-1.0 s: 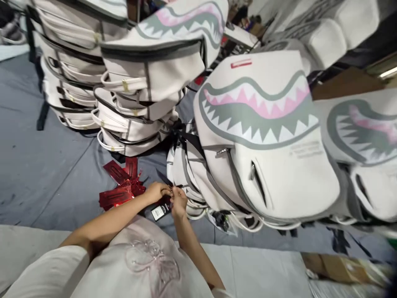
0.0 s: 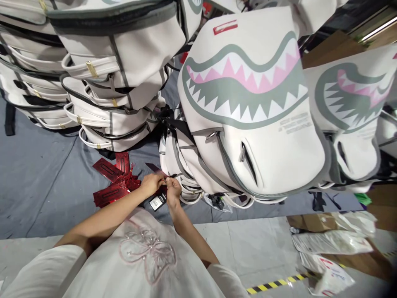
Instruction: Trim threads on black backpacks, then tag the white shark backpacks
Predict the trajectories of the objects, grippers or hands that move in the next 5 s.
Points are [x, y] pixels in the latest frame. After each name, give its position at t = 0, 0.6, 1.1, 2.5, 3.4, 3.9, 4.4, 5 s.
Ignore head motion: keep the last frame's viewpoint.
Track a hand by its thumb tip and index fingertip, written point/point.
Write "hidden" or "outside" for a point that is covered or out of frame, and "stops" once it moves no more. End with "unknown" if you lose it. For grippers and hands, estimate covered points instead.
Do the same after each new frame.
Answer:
black and red hang tag set with barcode: [157, 199] [156, 202] [157, 199] [157, 199] [157, 199] [158, 200] [157, 201] [160, 174]
left hand: [164, 181]/[163, 182] [164, 182]/[165, 180] [164, 181]/[163, 181] [163, 179]/[164, 178] [164, 179]/[164, 178] [164, 181]/[166, 179] [164, 181]/[164, 180] [128, 168]/[129, 165]

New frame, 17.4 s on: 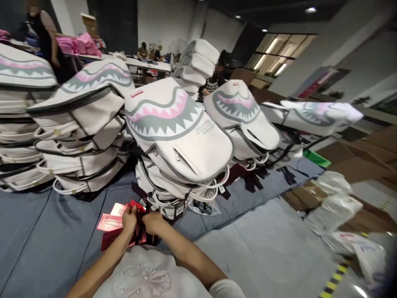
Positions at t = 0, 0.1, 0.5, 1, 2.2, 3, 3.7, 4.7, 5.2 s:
black and red hang tag set with barcode: [152, 235] [155, 233] [162, 237] [152, 236] [148, 234] [152, 231] [153, 223] [183, 209] [182, 209]
bunch of shiny red hang tags: hidden hidden [128, 225] [125, 224] [127, 224] [112, 232] [125, 214] stops
right hand: [146, 224]/[148, 221] [149, 224]/[150, 221] [156, 222]/[157, 219] [149, 222]/[151, 221] [147, 212]/[144, 217] [146, 216]/[146, 223] [155, 206]/[154, 210] [199, 194]/[196, 189] [200, 193]/[195, 193]

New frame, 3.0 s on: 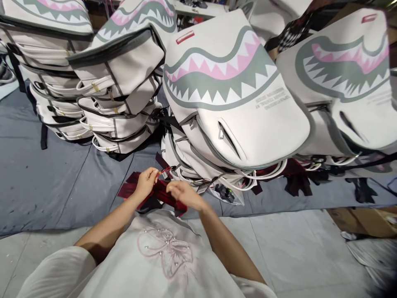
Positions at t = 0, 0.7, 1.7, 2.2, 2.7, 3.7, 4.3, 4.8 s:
black and red hang tag set with barcode: [174, 201] [176, 195] [211, 191] [209, 191] [205, 191] [221, 194] [219, 194] [224, 196]
bunch of shiny red hang tags: [138, 190] [149, 179] stops
left hand: [158, 171]/[159, 177] [182, 179]/[182, 180] [214, 175]/[226, 176] [223, 176]/[226, 180] [210, 182]/[215, 174] [222, 183]/[222, 184] [223, 183]/[224, 186] [221, 180]/[221, 182]
right hand: [171, 187]/[170, 193] [182, 181]/[179, 183] [235, 181]/[232, 176] [237, 181]/[229, 179] [237, 187]/[234, 190] [240, 181]/[233, 183] [233, 182]/[228, 183] [233, 183]/[230, 186]

